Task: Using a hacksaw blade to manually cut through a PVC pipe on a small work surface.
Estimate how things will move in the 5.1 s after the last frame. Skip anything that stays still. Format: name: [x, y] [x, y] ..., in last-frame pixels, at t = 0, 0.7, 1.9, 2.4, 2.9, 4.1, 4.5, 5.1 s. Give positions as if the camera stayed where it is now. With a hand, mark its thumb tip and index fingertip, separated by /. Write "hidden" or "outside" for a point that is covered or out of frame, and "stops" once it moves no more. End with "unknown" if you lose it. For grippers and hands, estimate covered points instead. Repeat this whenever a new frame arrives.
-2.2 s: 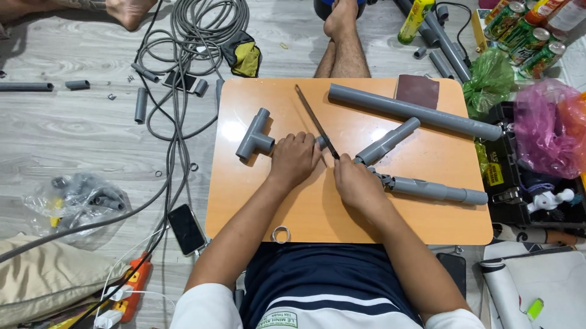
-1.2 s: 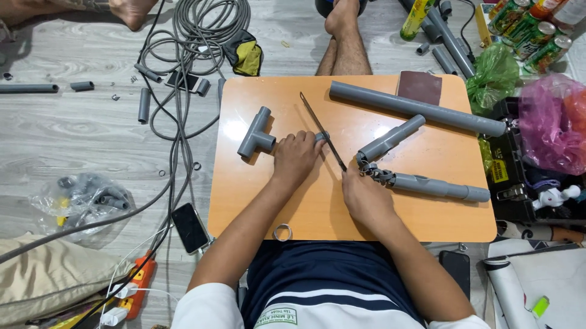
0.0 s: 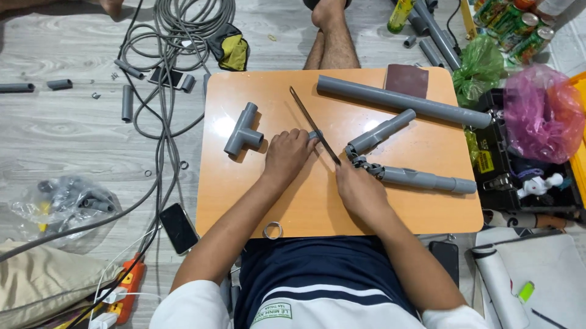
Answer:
hacksaw blade: [316, 127] [321, 138] [312, 125] [319, 137] [325, 147] [312, 130] [315, 135] [302, 129]
left hand: [316, 140]/[302, 142] [315, 140]/[301, 141] [314, 140]/[301, 142] [314, 139]/[300, 142] [313, 140]/[300, 144] [312, 142]/[299, 139] [312, 142]/[298, 142] [306, 143]/[294, 130]
right hand: [339, 167]/[345, 177] [344, 185]/[351, 187] [338, 173]/[343, 177] [344, 183]/[348, 187] [345, 188]/[355, 199] [331, 172]/[342, 182] [335, 176]/[344, 183] [328, 170]/[334, 169]

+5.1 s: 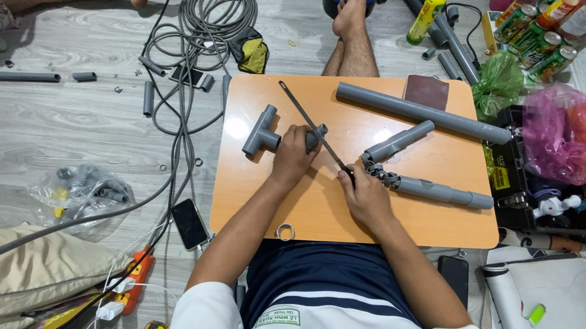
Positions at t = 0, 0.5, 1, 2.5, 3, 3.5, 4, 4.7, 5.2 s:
hacksaw blade: [317, 130] [311, 132] [311, 131] [335, 116] [320, 123] [321, 125] [321, 124] [326, 124] [326, 130]
left hand: [320, 144]/[308, 131] [319, 149]/[311, 145] [318, 151]/[313, 148] [325, 152]/[314, 139] [321, 154]/[313, 139] [322, 151]/[313, 138] [322, 152]/[314, 138] [324, 147]/[313, 138] [326, 147]/[312, 143]
right hand: [342, 172]/[346, 173] [340, 176]/[341, 172] [344, 175]/[344, 170] [358, 172]/[351, 167] [349, 172]/[346, 174] [349, 172]/[346, 171] [346, 171]/[345, 172] [346, 169]/[351, 177] [345, 171]/[352, 184]

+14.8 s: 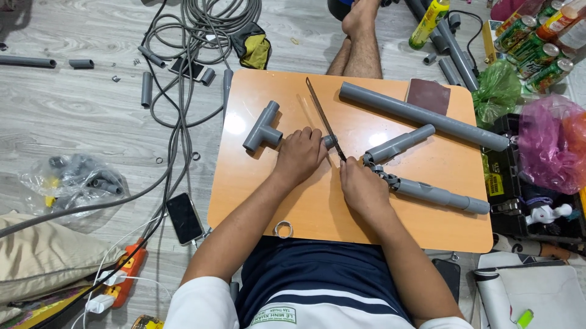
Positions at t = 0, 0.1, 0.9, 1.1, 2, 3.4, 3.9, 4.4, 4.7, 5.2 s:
left hand: [323, 142]/[315, 143] [324, 142]/[315, 142] [323, 141]/[316, 142] [325, 139]/[316, 142] [327, 150]/[324, 136] stops

